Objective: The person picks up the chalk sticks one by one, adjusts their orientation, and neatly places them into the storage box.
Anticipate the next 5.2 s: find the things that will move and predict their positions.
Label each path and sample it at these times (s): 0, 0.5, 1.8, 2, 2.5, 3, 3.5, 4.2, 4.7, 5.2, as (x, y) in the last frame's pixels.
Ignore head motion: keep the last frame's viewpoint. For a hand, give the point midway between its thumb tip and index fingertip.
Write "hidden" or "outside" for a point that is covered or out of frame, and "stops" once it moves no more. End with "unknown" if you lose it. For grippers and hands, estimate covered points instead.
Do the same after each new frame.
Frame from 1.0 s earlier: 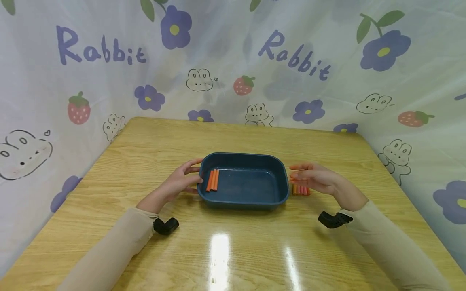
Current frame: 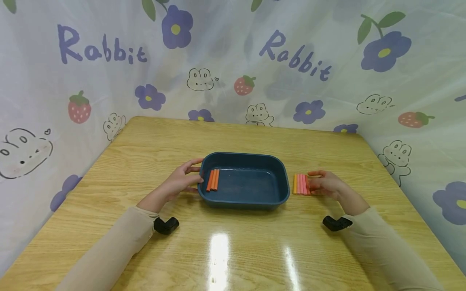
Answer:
orange chalk stick: (307, 185) (307, 185) (301, 170) (297, 169) (287, 164) (275, 159) (259, 157) (241, 155) (230, 158) (223, 167)
right hand: (302, 178) (300, 181) (297, 168) (293, 165) (283, 160) (271, 155) (254, 152) (235, 151) (221, 156) (213, 166)

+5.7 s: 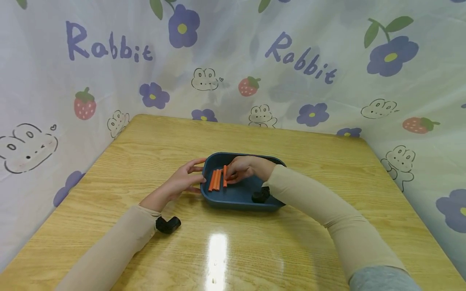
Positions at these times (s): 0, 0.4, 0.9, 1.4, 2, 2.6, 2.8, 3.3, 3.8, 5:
pink chalk stick: (307, 190) (307, 190) (307, 190) (307, 190) (307, 190) (307, 190) (307, 190) (307, 190) (306, 187) (305, 178)
right hand: (215, 176) (215, 178) (217, 167) (230, 161) (258, 160) (285, 165) (291, 168) (299, 176) (301, 181) (300, 175)

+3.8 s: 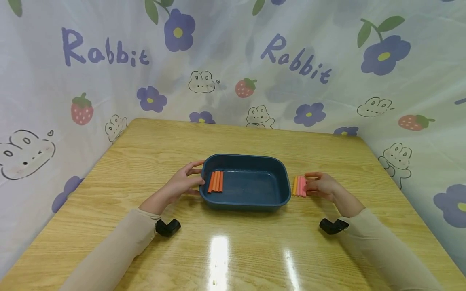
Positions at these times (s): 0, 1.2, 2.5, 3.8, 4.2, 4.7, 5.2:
pink chalk stick: (304, 187) (303, 177) (270, 164) (234, 167) (229, 169) (227, 177) (224, 180)
right hand: (299, 181) (298, 175) (265, 159) (227, 164) (220, 169) (218, 180) (218, 176)

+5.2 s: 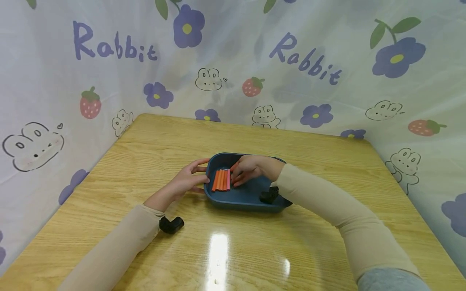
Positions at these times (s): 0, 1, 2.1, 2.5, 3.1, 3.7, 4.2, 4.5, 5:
pink chalk stick: (306, 191) (306, 191) (306, 191) (306, 191) (306, 191) (305, 187) (306, 188) (305, 185) (302, 179)
right hand: (222, 175) (250, 162) (286, 168) (295, 175) (302, 181) (298, 185) (299, 185) (299, 182) (298, 174)

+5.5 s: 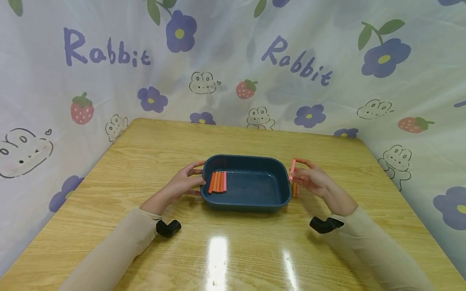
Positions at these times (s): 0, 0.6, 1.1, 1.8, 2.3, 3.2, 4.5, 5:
pink chalk stick: (292, 170) (280, 162) (264, 159) (244, 162) (233, 171) (229, 181) stops
right hand: (287, 166) (272, 158) (258, 156) (234, 162) (223, 174) (222, 176) (261, 166) (280, 168)

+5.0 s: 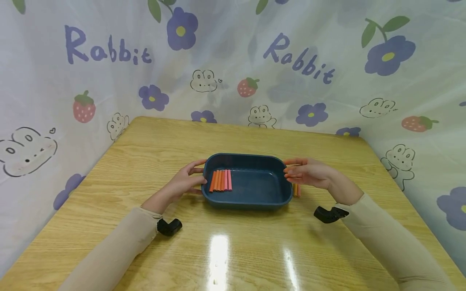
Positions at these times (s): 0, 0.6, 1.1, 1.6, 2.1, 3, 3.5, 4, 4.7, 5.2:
pink chalk stick: (299, 190) (299, 190) (299, 190) (299, 187) (298, 187) (302, 178) (297, 170) (283, 165) (265, 160) (251, 159)
right hand: (281, 167) (294, 176) (296, 183) (296, 181) (291, 184) (297, 173) (293, 165) (279, 160) (259, 156) (243, 157)

